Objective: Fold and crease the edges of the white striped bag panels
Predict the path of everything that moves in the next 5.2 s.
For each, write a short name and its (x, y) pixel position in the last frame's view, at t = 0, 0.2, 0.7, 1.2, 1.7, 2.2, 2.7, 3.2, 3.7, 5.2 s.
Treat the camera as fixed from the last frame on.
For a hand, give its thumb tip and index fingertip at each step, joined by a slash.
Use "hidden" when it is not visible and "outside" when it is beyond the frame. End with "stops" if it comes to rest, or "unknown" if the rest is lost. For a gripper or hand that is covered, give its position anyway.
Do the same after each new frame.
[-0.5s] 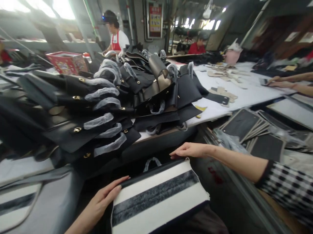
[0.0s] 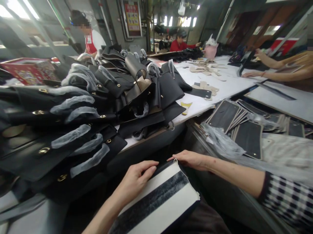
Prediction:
black bag with white striped bottom: (154, 200) (157, 199) (160, 197) (160, 197) (159, 202) (157, 198) (158, 202) (160, 203) (157, 202) (157, 202)
left hand: (155, 168)/(159, 165) (172, 160)/(174, 161) (175, 162)/(174, 162) (175, 163)/(174, 162) (177, 164)/(174, 163) (174, 162)/(175, 161) (175, 165)/(178, 163) (176, 165)/(177, 164) (176, 163)/(176, 161) (181, 163)/(182, 163)
right hand: (172, 156)/(167, 162) (173, 157)/(170, 165) (175, 160)/(172, 168) (173, 159)/(175, 169) (175, 162)/(168, 166) (174, 163)/(167, 161) (179, 164)/(169, 159) (178, 165)/(168, 160) (176, 163)/(168, 156) (201, 187)/(191, 175)

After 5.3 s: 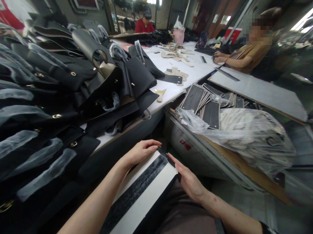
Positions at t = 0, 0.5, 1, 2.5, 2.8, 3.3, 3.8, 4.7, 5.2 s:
black bag with white striped bottom: (139, 187) (139, 183) (141, 183) (138, 188) (137, 188) (130, 194) (129, 199) (123, 200) (128, 194)
left hand: (159, 147)/(161, 147) (157, 146)/(161, 148) (156, 147)/(161, 148) (76, 192)/(91, 188) (84, 190)/(94, 187) (69, 197)/(82, 203) (62, 228)/(74, 220) (67, 226)/(72, 223) (73, 222)/(81, 210)
right hand: (176, 163)/(169, 155) (173, 161)/(167, 151) (163, 151)/(157, 145) (129, 152)/(135, 156) (128, 156)/(134, 160) (97, 193)/(94, 190) (69, 223)/(75, 224) (72, 221)/(74, 224) (107, 188)/(101, 186)

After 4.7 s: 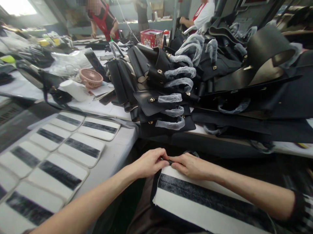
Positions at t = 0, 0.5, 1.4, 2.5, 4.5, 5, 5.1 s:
left hand: (168, 162)/(168, 163) (170, 164)/(173, 162) (172, 162)/(176, 158) unknown
right hand: (172, 164)/(166, 164) (195, 170)/(185, 161) (192, 167)/(186, 164) outside/(307, 189) unknown

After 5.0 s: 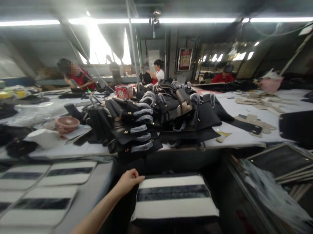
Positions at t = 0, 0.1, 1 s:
black bag with white striped bottom: (174, 194) (176, 196) (170, 174)
left hand: (146, 178)/(137, 181) (144, 179)/(137, 182) (137, 187)/(137, 183)

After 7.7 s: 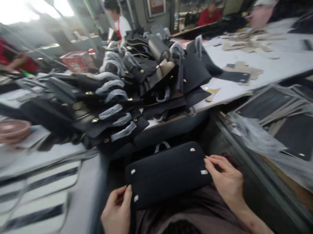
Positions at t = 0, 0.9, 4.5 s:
black base panel with metal feet: (168, 174) (164, 180) (133, 192)
left hand: (130, 189)/(127, 191) (132, 206)/(130, 194) (121, 224)/(124, 207)
right hand: (207, 160)/(205, 161) (190, 167)/(190, 160) (136, 203)/(120, 189)

